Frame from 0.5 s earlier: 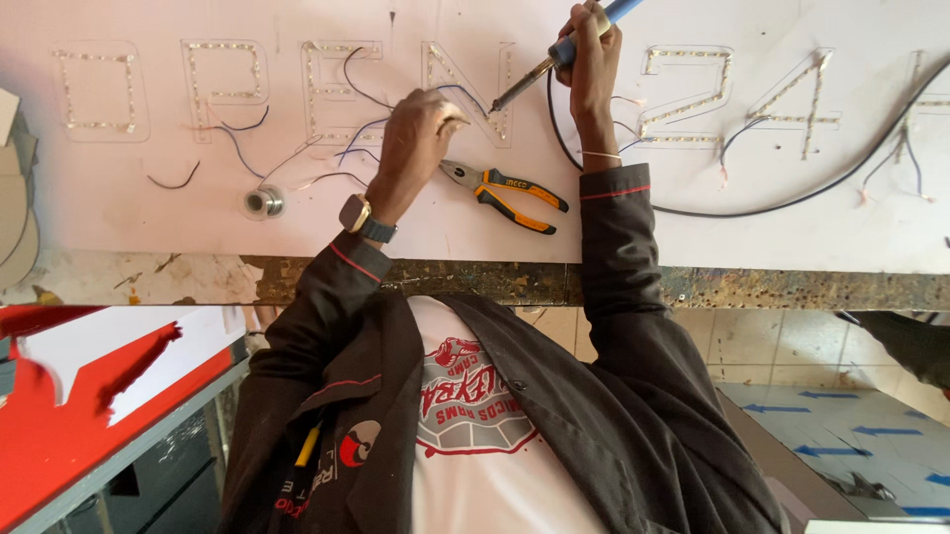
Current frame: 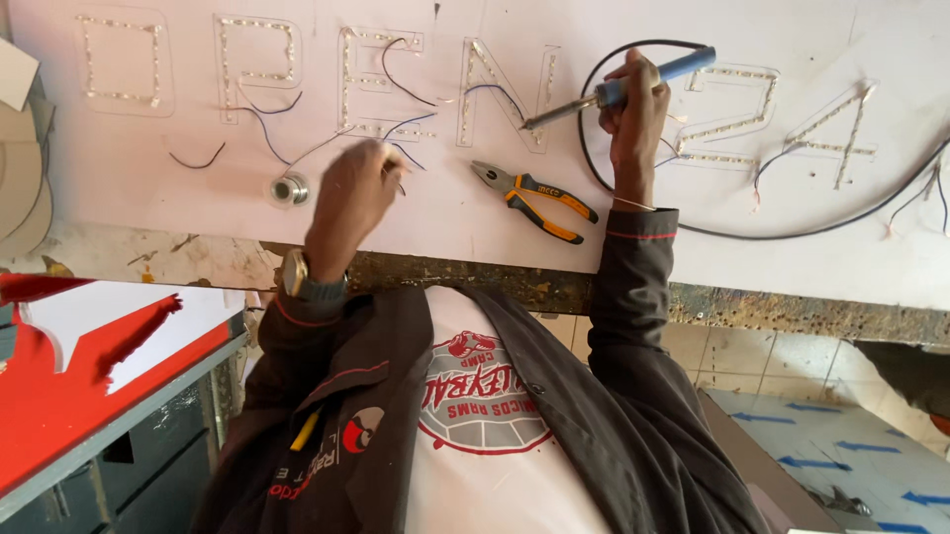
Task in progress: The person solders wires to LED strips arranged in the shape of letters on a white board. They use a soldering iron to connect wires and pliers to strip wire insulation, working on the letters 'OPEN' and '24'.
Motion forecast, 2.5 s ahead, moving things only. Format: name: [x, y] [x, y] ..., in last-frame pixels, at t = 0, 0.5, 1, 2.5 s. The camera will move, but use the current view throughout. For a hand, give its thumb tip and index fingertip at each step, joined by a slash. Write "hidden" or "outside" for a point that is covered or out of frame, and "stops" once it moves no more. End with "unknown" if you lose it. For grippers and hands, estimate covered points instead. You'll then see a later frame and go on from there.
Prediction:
short blue wire: [497, 89] [497, 89] [497, 89] [518, 115]
short blue wire: [405, 122] [422, 115] [427, 101] [425, 120]
left hand: [402, 170]/[398, 166] [416, 125]/[417, 124] [474, 137]/[471, 132] [517, 116]/[518, 113]
right hand: [635, 57]/[615, 84] [638, 70]/[631, 92] [637, 67]/[632, 91] [634, 77]/[634, 104]

